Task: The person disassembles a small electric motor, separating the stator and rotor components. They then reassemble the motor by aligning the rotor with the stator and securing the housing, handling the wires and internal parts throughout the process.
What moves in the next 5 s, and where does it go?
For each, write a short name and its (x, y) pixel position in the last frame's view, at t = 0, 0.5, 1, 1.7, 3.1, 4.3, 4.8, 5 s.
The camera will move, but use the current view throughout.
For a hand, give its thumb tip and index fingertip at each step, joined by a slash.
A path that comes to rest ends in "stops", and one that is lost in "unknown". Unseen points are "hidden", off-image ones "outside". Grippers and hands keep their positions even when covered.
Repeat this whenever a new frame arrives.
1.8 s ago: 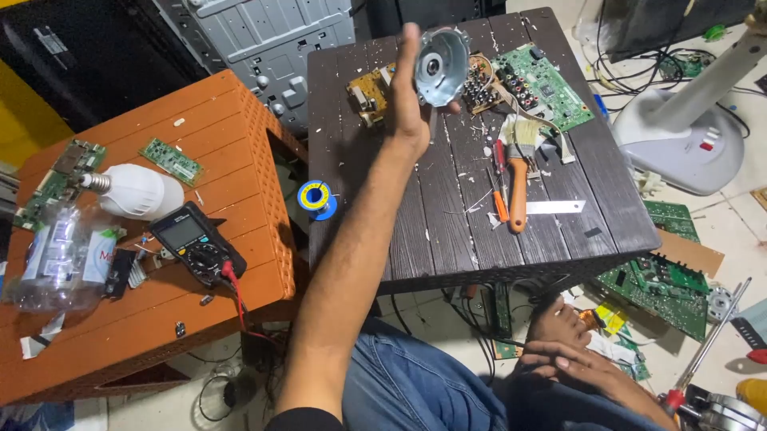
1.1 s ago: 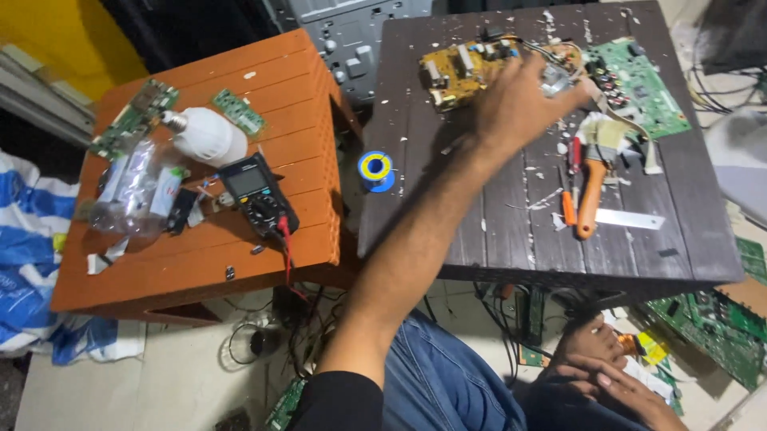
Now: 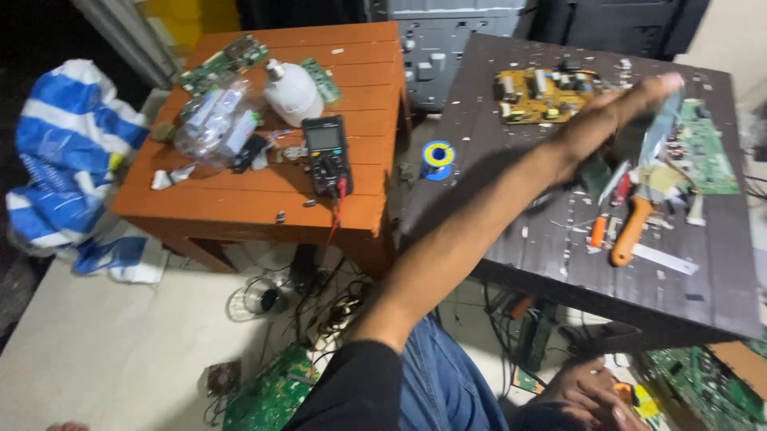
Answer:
silver motor housing cap: (657, 129) (749, 227) (630, 148) hidden (597, 183) stops
copper-wound stator with wires: (222, 378) (222, 378) (222, 378) (222, 378) (222, 378) (219, 389) (288, 363) (462, 355)
teal rotor with steel shaft: (593, 177) (707, 268) (516, 162) (520, 220) stops
left hand: (658, 97)/(682, 98) (727, 242)/(744, 215) (658, 164)/(618, 131) (570, 367)/(575, 382) (492, 410)/(495, 401) (218, 382)/(212, 390) (229, 390)/(289, 348) (427, 399)/(478, 323)
right hand: (604, 410)/(582, 387) (656, 389)/(597, 338) (625, 389)/(594, 366) (587, 426)/(593, 407) outside outside outside/(540, 426) (548, 420)/(517, 411)

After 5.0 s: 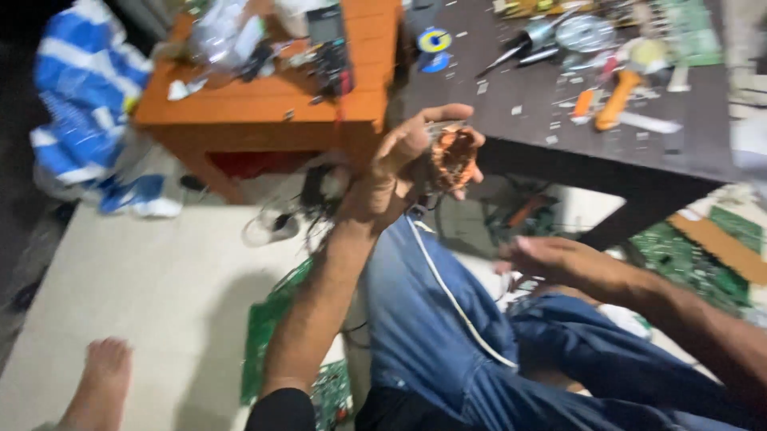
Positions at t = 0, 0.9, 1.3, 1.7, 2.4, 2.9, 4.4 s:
copper-wound stator with wires: (451, 158) outside outside outside outside outside outside
teal rotor with steel shaft: (535, 36) (535, 36) (570, 6) outside outside outside outside
left hand: (419, 140)/(463, 112) outside outside outside outside outside outside
right hand: (528, 242)/(503, 256) (610, 139)/(589, 163) (574, 45)/(569, 2) (542, 29)/(538, 2) (568, 8)/outside outside outside

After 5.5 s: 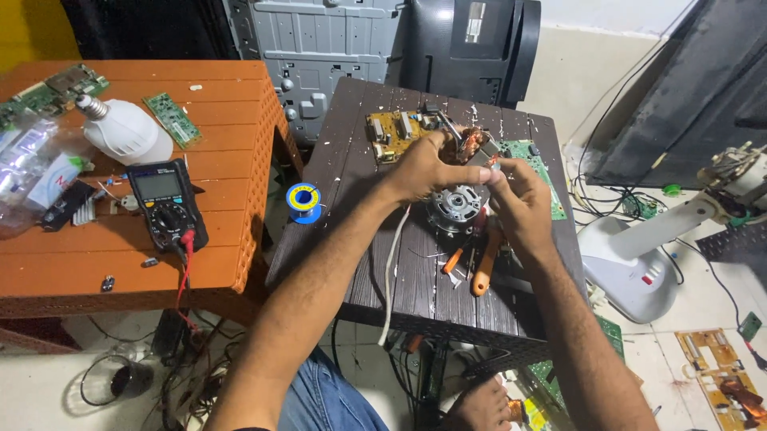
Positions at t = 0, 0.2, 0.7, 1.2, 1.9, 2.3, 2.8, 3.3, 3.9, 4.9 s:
copper-wound stator with wires: (475, 147) (465, 142) (431, 113) (441, 126) (493, 149) (445, 139) (426, 122) (474, 151) (472, 157) (433, 127)
teal rotor with steel shaft: (493, 165) (494, 164) (493, 167) (472, 178) (511, 168) (497, 170) (494, 172) (498, 170) (491, 175) (501, 172)
left hand: (493, 178)/(479, 148) (486, 177)/(474, 146) (469, 144)/(441, 93) (419, 133)/(433, 85) (476, 160)/(461, 90) (441, 110)/(456, 110) (405, 87)/(437, 97) (484, 129)/(472, 105) (479, 127)/(480, 113) (418, 97)/(428, 108)
right hand: (493, 172)/(487, 169) (505, 165)/(491, 174) (504, 167)/(500, 170) (473, 187)/(477, 180) (516, 181)/(511, 174) (497, 177)/(497, 173) (496, 180)/(500, 175) (497, 185)/(505, 167) (487, 190)/(504, 169) (500, 178)/(509, 170)

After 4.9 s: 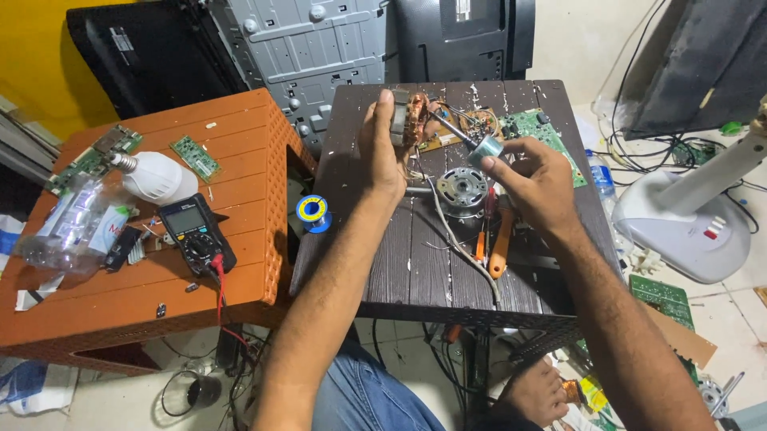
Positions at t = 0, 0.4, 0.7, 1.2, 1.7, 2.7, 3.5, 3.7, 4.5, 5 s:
copper-wound stator with wires: (407, 121) (407, 118) (409, 119) (410, 118) (409, 124) (464, 146) (462, 149) (464, 147) (440, 142) (454, 147)
teal rotor with steel shaft: (485, 152) (484, 152) (480, 158) (486, 150) (474, 163) (481, 164) (477, 166) (479, 164) (460, 153) (475, 161)
left hand: (383, 96)/(401, 103) (382, 96)/(402, 100) (387, 95)/(400, 104) (377, 92)/(414, 88) (389, 94)/(404, 97) (466, 129)/(472, 114) (467, 127)/(476, 124) (473, 137)/(481, 122) (445, 115)/(449, 111) (457, 123)/(455, 108)
right hand: (485, 159)/(494, 149) (480, 160)/(489, 155) (478, 166)/(489, 153) (478, 164)/(492, 153) (470, 175)/(484, 156) (476, 178)/(484, 189) (475, 174)/(484, 203) (479, 169)/(487, 201) (467, 179)/(472, 165) (460, 182)/(475, 159)

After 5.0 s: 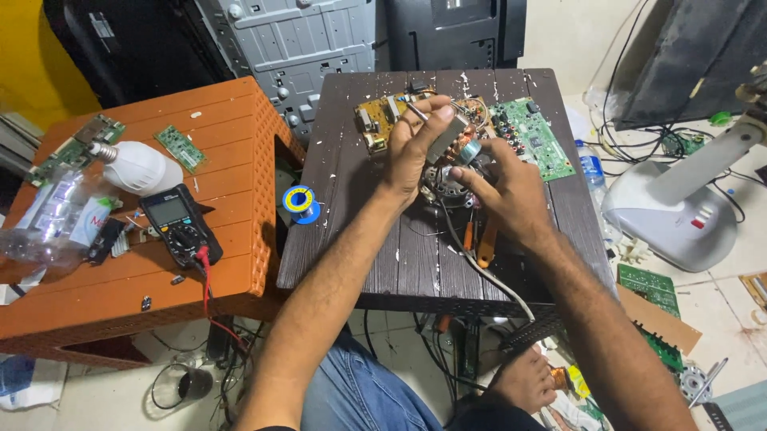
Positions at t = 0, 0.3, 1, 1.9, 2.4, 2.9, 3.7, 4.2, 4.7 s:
copper-wound stator with wires: (448, 136) (456, 131) (456, 138) (461, 144) (455, 137) (462, 142) (460, 148) (470, 149) (475, 193)
teal rotor with steel shaft: (469, 151) (472, 147) (476, 157) (474, 157) (471, 149) (483, 154) (475, 162) (465, 147) (483, 196)
left hand: (451, 112)/(449, 97) (470, 133)/(452, 96) (477, 169)/(472, 111) (477, 156)/(477, 110) (473, 140)/(469, 106) (480, 158)/(479, 107) (470, 163)/(475, 113) (481, 196)/(490, 117) (486, 243)/(480, 158)
right hand: (454, 173)/(469, 149) (459, 169)/(474, 152) (462, 172)/(474, 180) (474, 164)/(467, 189) (478, 162)/(472, 177) (484, 159)/(487, 190) (488, 163)/(496, 200) (496, 176)/(500, 205) (491, 193)/(467, 182)

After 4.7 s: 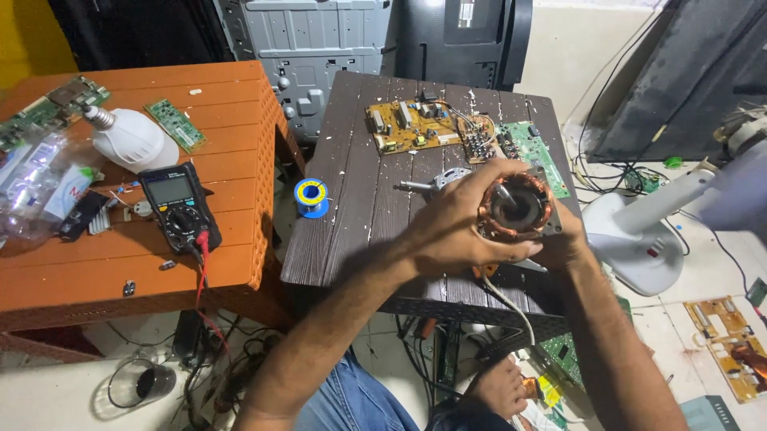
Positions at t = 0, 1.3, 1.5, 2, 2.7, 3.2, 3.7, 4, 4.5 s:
copper-wound stator with wires: (518, 205) (499, 206) (503, 207) (523, 206) (517, 225) (541, 223) (681, 193) (596, 192) (547, 193)
teal rotor with steel shaft: (515, 208) (495, 215) (492, 214) (510, 226) (505, 240) (498, 270) (443, 262) (449, 285) (493, 272)
left hand: (525, 253)/(525, 171) (482, 264)/(462, 206) (485, 244)/(480, 215) (490, 256)/(490, 232) (473, 270)/(479, 269) (492, 290)/(489, 293) (408, 271)/(439, 286) (442, 285)/(452, 302) (482, 279)/(485, 303)
right hand: (526, 206)/(499, 194) (482, 220)/(496, 181) (513, 204)/(507, 184) (534, 226)/(519, 186) (533, 246)/(507, 195) (563, 243)/(548, 177) (744, 199)/(686, 153) (669, 183)/(601, 175) (598, 195)/(554, 178)

